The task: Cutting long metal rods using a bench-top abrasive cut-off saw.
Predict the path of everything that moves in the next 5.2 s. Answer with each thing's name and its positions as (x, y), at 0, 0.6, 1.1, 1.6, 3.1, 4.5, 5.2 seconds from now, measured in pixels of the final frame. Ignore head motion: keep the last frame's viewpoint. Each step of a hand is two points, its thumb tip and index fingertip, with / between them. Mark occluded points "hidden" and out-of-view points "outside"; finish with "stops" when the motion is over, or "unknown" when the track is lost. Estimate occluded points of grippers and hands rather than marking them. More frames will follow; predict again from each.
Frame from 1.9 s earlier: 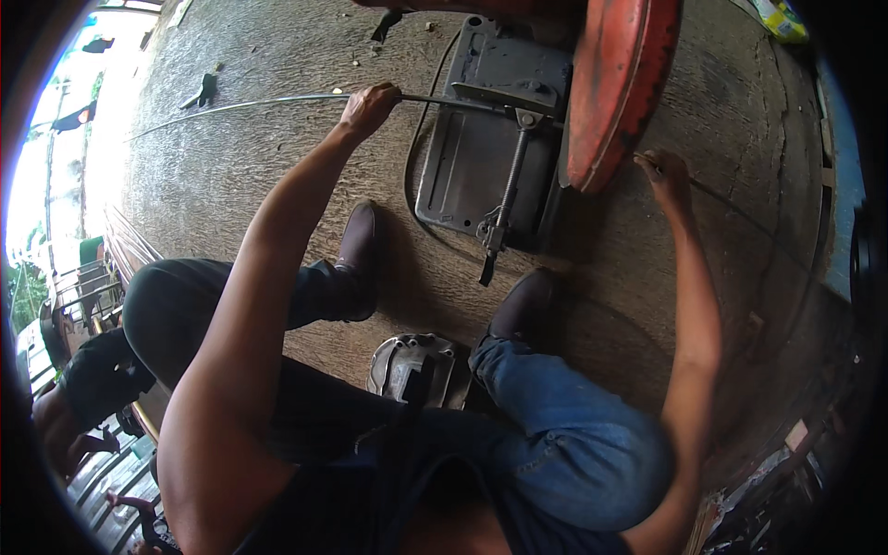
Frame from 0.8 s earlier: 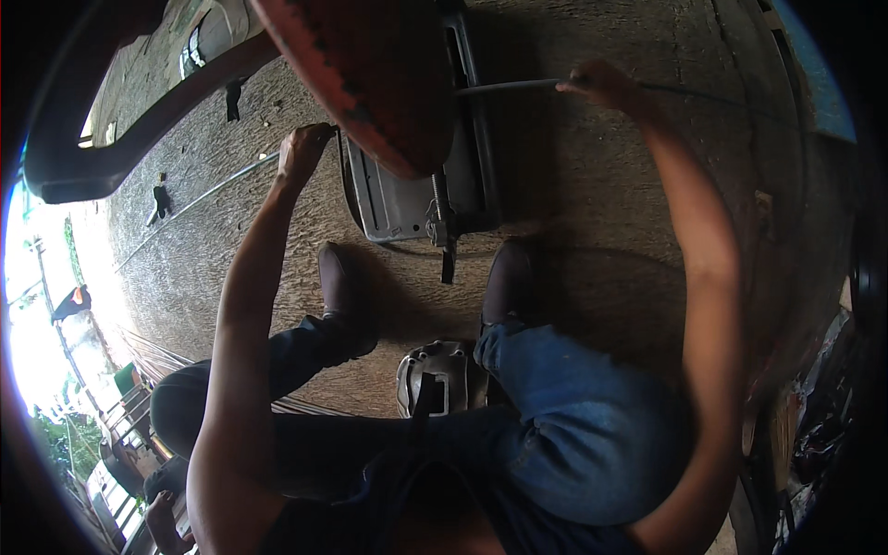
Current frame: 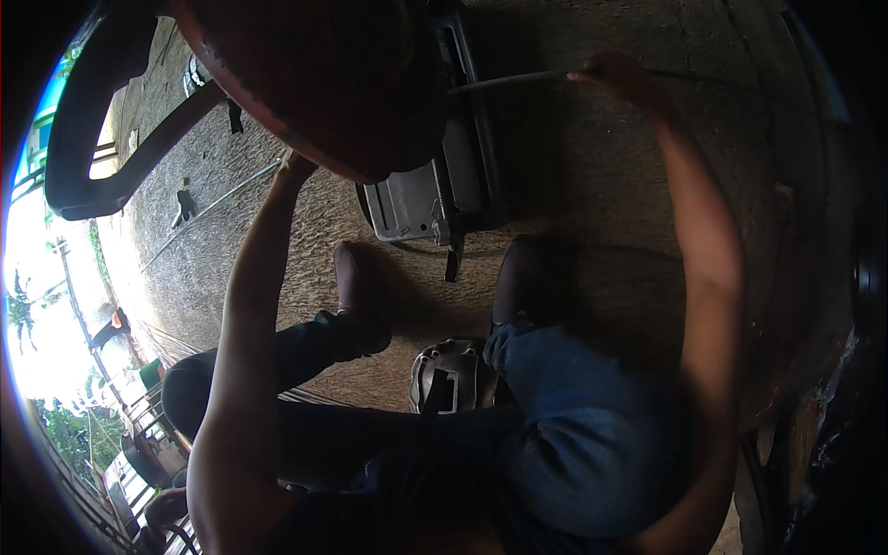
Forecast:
red cut-off saw head with handle: (312, 76) (312, 76) (312, 76) (312, 76) (327, 123) (348, 116) (345, 116)
left hand: (333, 130)/(335, 125) (328, 139)/(329, 132) (326, 138)/(331, 131) (328, 138)/(334, 128) (279, 246)/(265, 217) (265, 246)/(239, 238) (256, 258)/(238, 253)
right hand: (570, 78)/(603, 79) (567, 80)/(601, 84) (569, 78)/(601, 81) (567, 74)/(597, 73) (551, 72)/(559, 66) (494, 77)/(492, 77) (492, 80)/(486, 90)

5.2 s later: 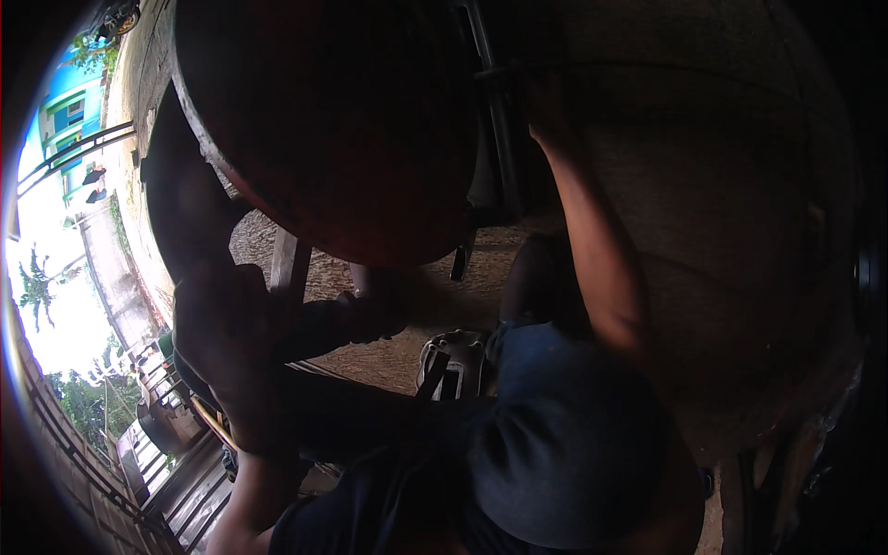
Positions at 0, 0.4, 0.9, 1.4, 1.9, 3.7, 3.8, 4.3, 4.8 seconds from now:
long thin metal rod: (495, 72) (499, 73) (495, 72) (494, 72) (492, 70) (411, 170) stops
red cut-off saw head with handle: (319, 132) (326, 135) (323, 143) (321, 147) (328, 146) outside outside outside outside
metal vise screw handle: (459, 264) (459, 264) (459, 264) (459, 264) (459, 264) (474, 249) (483, 250) (491, 237) (472, 242)
left hand: (248, 269)/(230, 266) (247, 276)/(235, 272) (257, 279)/(237, 271) (256, 278)/(232, 257) (263, 289)/(264, 279) unknown
right hand: (513, 65)/(507, 74) (520, 64)/(511, 70) (523, 65)/(516, 68) (519, 64)/(513, 76) (505, 68)/(496, 67) (471, 248)/(496, 227) (475, 244)/(499, 225) (485, 225)/(488, 221) (463, 234)/(472, 222)

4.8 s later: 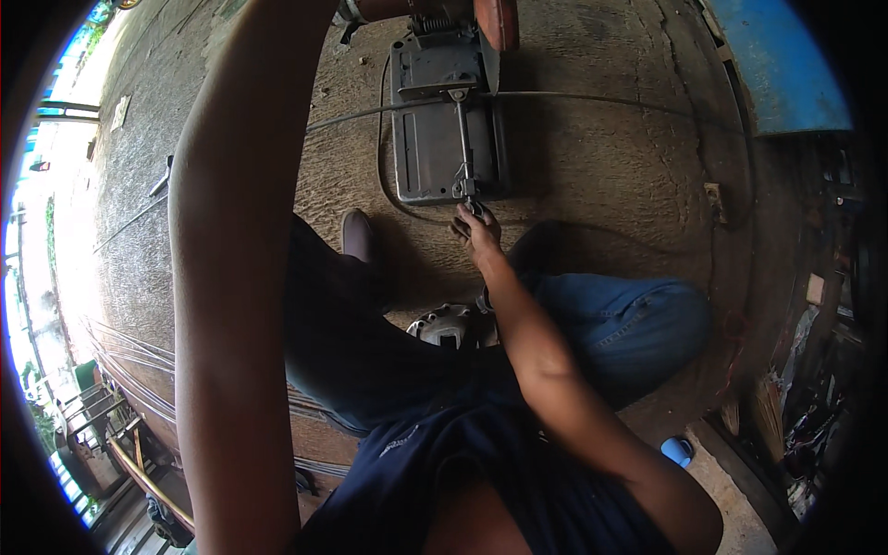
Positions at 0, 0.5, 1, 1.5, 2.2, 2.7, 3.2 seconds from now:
red cut-off saw head with handle: (486, 18) (499, 21) (472, 19) (482, 20) (493, 27) (498, 28) (500, 40)
right hand: (463, 207)/(465, 205) (480, 207)/(473, 206) (481, 205)/(458, 209) (446, 215)/(472, 198) (481, 207)/(476, 208) (509, 170)/(507, 190) (511, 183)/(513, 190)

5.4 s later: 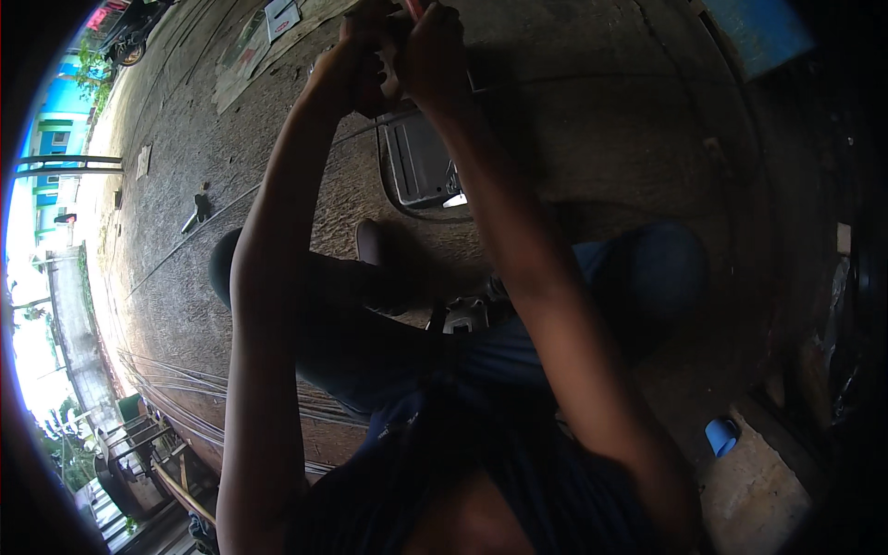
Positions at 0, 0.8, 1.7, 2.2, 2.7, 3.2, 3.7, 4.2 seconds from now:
left hand: (387, 47)/(388, 52) (379, 77)/(363, 65) (387, 104)/(369, 88) (396, 111)/(384, 84) (401, 85)/(396, 88) (396, 79)/(398, 88) (400, 80)/(400, 90) (402, 82)/(400, 93)
right hand: (419, 22)/(444, 3) (401, 19)/outside (403, 27)/outside (402, 44)/(420, 3) (405, 61)/(428, 16) (422, 52)/(425, 18) (417, 62)/(428, 18) (406, 58)/(432, 13)

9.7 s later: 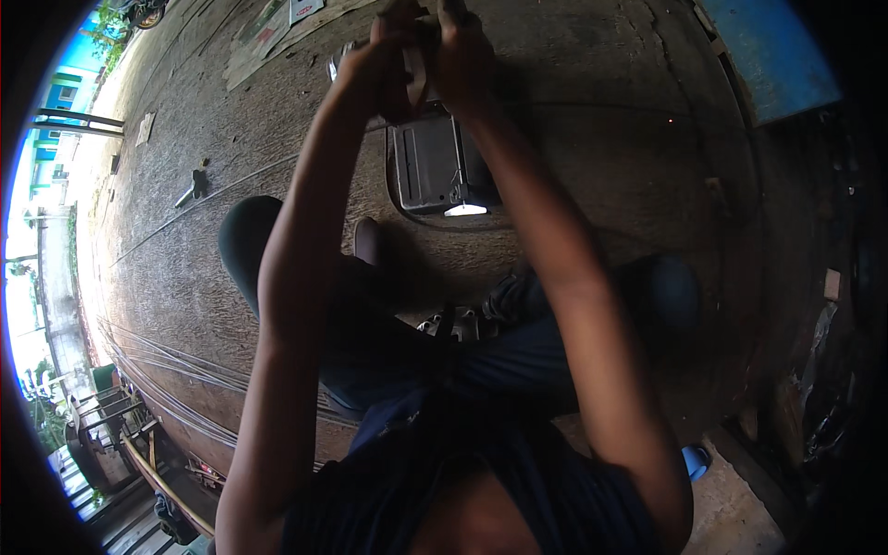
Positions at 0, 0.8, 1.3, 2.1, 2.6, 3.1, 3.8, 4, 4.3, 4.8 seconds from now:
long thin metal rod: (519, 103) (519, 103) (526, 103) (533, 84) (535, 82) stops
red cut-off saw head with handle: (425, 31) (441, 34) (451, 47) (454, 48) (456, 47) (459, 46) (457, 46) (454, 48) (455, 47) hidden
left hand: (408, 42)/(405, 48) outside outside/(388, 0) (372, 6)/(376, 4) outside outside outside outside outside unknown
right hand: (436, 30)/outside (595, 75)/(592, 62) (575, 116)/(569, 108) (574, 101)/(569, 95) (574, 98)/(569, 92) stops

